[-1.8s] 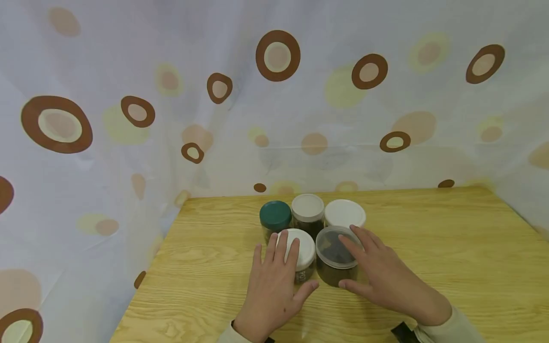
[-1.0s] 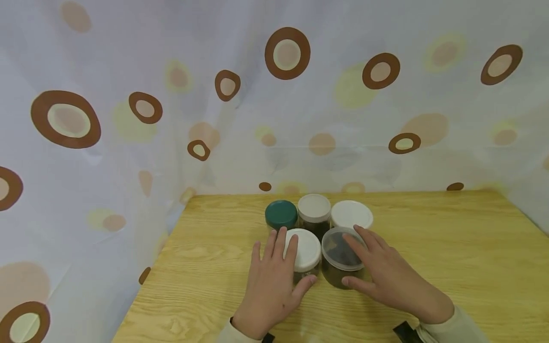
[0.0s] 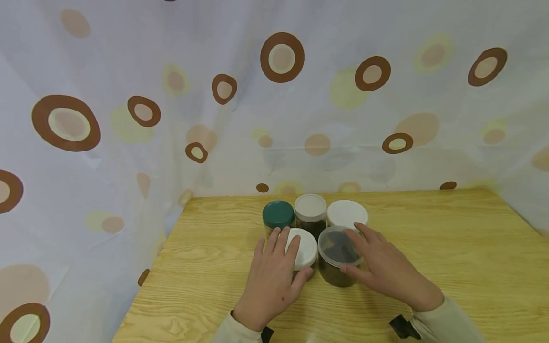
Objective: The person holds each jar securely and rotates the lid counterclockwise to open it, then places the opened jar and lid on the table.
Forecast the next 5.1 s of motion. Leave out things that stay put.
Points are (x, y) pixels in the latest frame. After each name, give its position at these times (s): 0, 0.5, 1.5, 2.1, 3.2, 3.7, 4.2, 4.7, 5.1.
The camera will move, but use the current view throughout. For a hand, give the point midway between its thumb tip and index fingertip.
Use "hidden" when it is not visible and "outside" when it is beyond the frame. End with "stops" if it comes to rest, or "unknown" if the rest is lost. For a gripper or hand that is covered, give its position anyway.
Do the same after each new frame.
clear jar of dark tea: (339, 264) (339, 264) (339, 264) (339, 264) (346, 264) (348, 266) (347, 260) (325, 253) (296, 249)
translucent plastic lid: (341, 245) (341, 245) (341, 245) (341, 245) (346, 247) (349, 247) (347, 235) (326, 228) (297, 225)
left hand: (310, 248) (315, 247) (341, 244) (346, 243) (349, 247) (351, 246) (348, 232) (327, 228) (297, 226)
right hand: (346, 245) (348, 246) (374, 251) (380, 259) (375, 263) (379, 262) (383, 260) (377, 258) (371, 257)

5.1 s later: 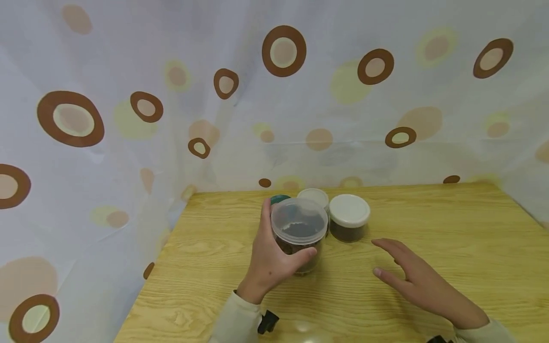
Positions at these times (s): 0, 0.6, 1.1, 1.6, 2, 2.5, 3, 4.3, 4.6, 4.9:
clear jar of dark tea: (298, 242) (294, 245) (311, 256) (313, 264) (315, 266) (315, 260) (318, 261) (320, 267) stops
translucent plastic lid: (299, 219) (300, 230) (326, 244) (331, 251) (333, 254) (340, 249) (342, 251) (344, 260) (343, 259) (341, 254)
left hand: (299, 219) (302, 229) (326, 242) (333, 249) (334, 251) (321, 256) (325, 258) stops
right hand: (373, 251) (360, 244) (344, 239) (338, 242) (331, 248) (337, 244) (337, 243) (339, 254) (339, 253) (341, 247)

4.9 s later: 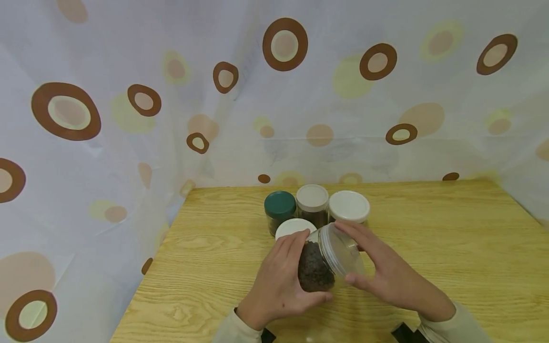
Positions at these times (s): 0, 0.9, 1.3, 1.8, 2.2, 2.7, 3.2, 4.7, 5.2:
right hand: (341, 244) (340, 240) (339, 246) (341, 249) (347, 232) (340, 245) (339, 252) stops

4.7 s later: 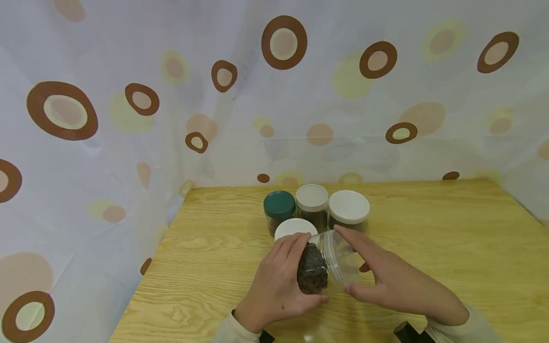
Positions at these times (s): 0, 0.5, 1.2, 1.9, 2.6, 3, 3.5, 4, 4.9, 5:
right hand: (340, 250) (341, 252) (348, 236) (338, 250) (343, 238) (337, 241) (333, 255) stops

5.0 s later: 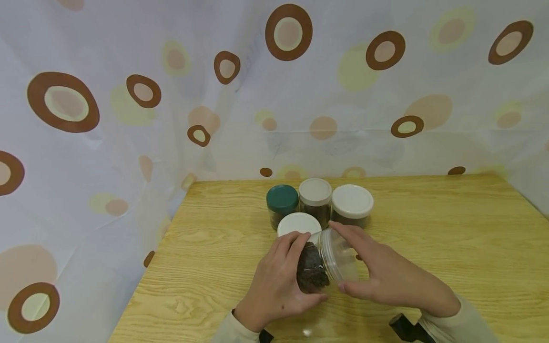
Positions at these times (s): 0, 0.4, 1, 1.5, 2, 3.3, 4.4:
clear jar of dark tea: (316, 262) (316, 264) (309, 260) (257, 225) (241, 211) stops
translucent plastic lid: (340, 257) (340, 258) (347, 248) (365, 245) (376, 236) (382, 239) (404, 214)
left hand: (323, 261) (323, 261) (313, 255) (261, 219) (249, 207) (241, 209) (252, 219)
right hand: (334, 247) (333, 249) (347, 240) (364, 236) (376, 230) (381, 233) (401, 210)

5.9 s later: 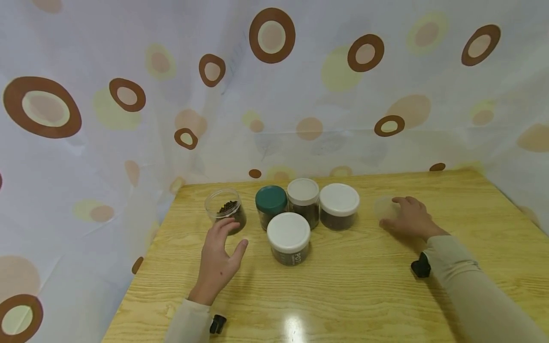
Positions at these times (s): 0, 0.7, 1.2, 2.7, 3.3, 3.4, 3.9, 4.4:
white-lidded jar with label: (289, 239) (289, 239) (289, 239) (291, 239) (296, 238) (296, 235) (295, 242) (300, 249)
left hand: (251, 230) (257, 231) (266, 233) (300, 233) (301, 230) (299, 227) (297, 231) (306, 242)
right hand: (388, 209) (386, 194) (360, 231) (338, 253) (342, 252) (342, 252) (343, 248) unknown

